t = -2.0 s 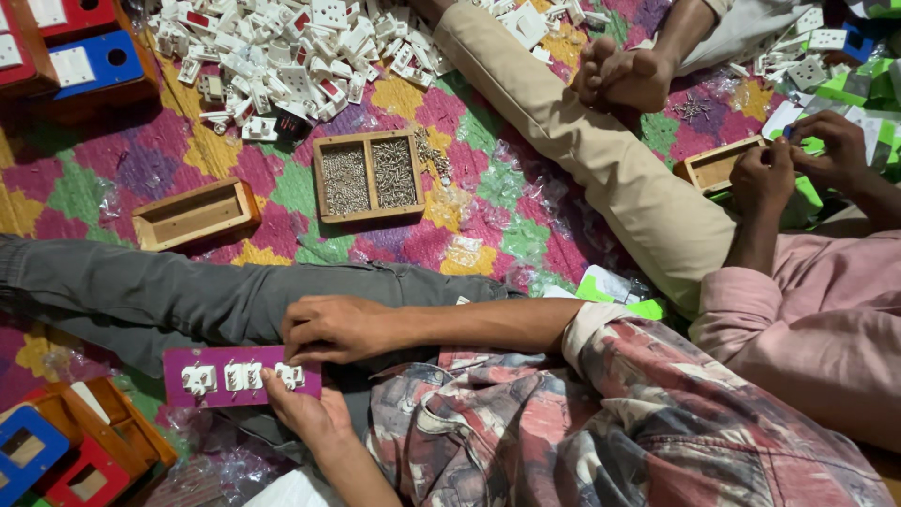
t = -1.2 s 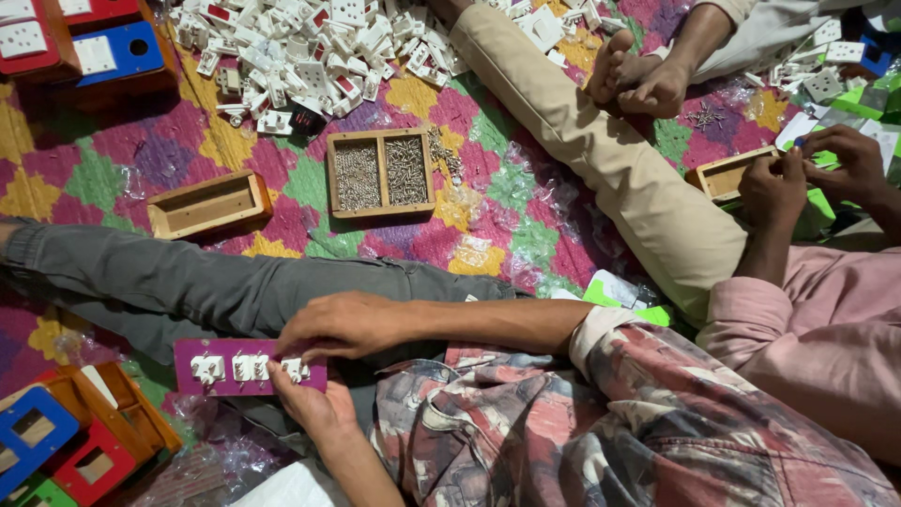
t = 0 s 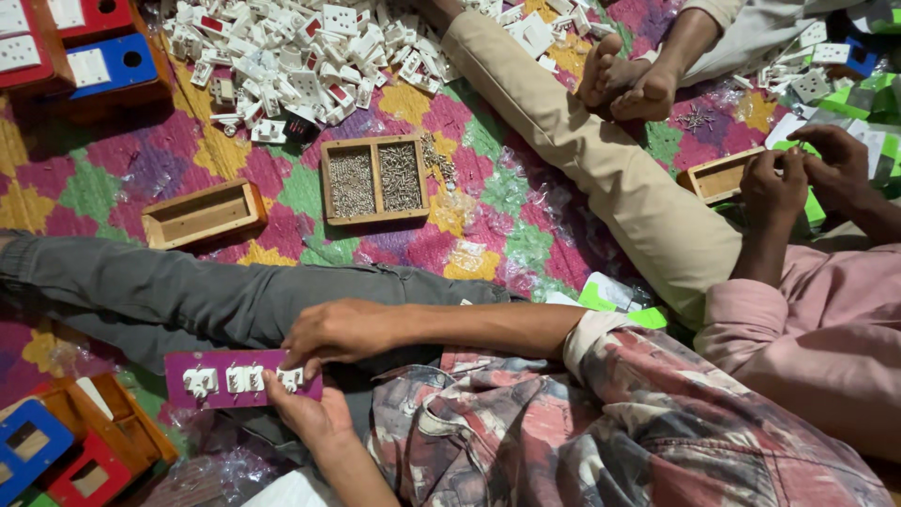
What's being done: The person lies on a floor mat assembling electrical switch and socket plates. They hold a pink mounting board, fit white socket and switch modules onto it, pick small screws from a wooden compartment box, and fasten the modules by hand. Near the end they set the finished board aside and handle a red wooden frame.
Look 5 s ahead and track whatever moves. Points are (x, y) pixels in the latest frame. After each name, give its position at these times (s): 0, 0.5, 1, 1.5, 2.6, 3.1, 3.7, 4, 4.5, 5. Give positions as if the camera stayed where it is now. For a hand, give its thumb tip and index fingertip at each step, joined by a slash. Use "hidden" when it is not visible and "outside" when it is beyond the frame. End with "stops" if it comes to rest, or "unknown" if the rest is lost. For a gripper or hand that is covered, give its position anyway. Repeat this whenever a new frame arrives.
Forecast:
pink switch board with white modules: (244, 379) (243, 377) (235, 386) (238, 380) (259, 267) (263, 270) (265, 353) (261, 356) (256, 359) (278, 188)
left hand: (262, 375)/(273, 352) (263, 376)/(276, 350) (249, 386)/(267, 353) (256, 376)/(272, 349) (298, 358)/(311, 348) (292, 363)/(305, 351) (268, 385)/(277, 352) (262, 392)/(272, 354) (266, 396)/(282, 351) (244, 411)/(273, 342)
right hand: (311, 377)/(292, 362) (310, 377)/(293, 358) (308, 389)/(271, 371) (315, 377)/(279, 363) (318, 258)/(308, 268) (323, 250)/(306, 266) (320, 387)/(243, 338) (328, 388)/(245, 330) (324, 374)/(264, 374) (282, 161)/(284, 175)

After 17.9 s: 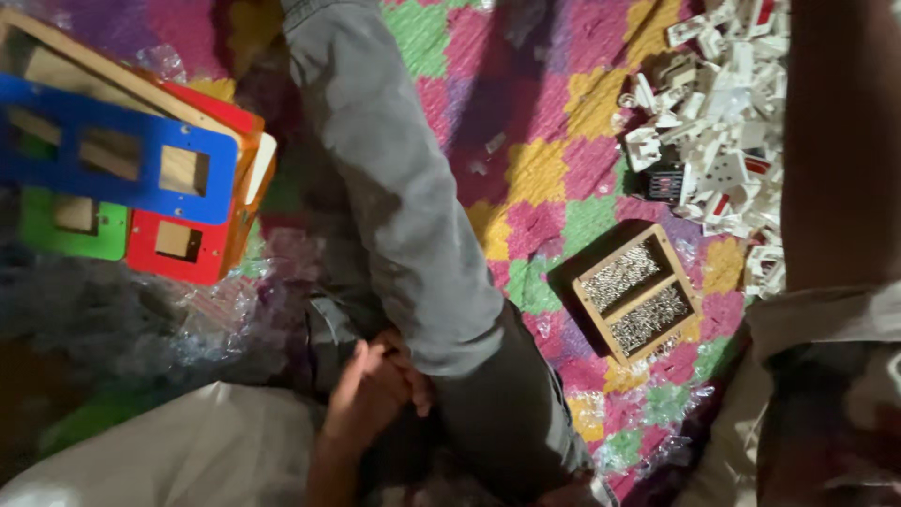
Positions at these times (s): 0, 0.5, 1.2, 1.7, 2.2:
red-faced wooden switch box with round hole: hidden hidden (486, 261) (420, 341) (445, 351)
left hand: (356, 343)/(399, 348) (354, 349)/(406, 347) (360, 331)/(417, 273) (430, 394)/(484, 300) (457, 446)/(482, 339)

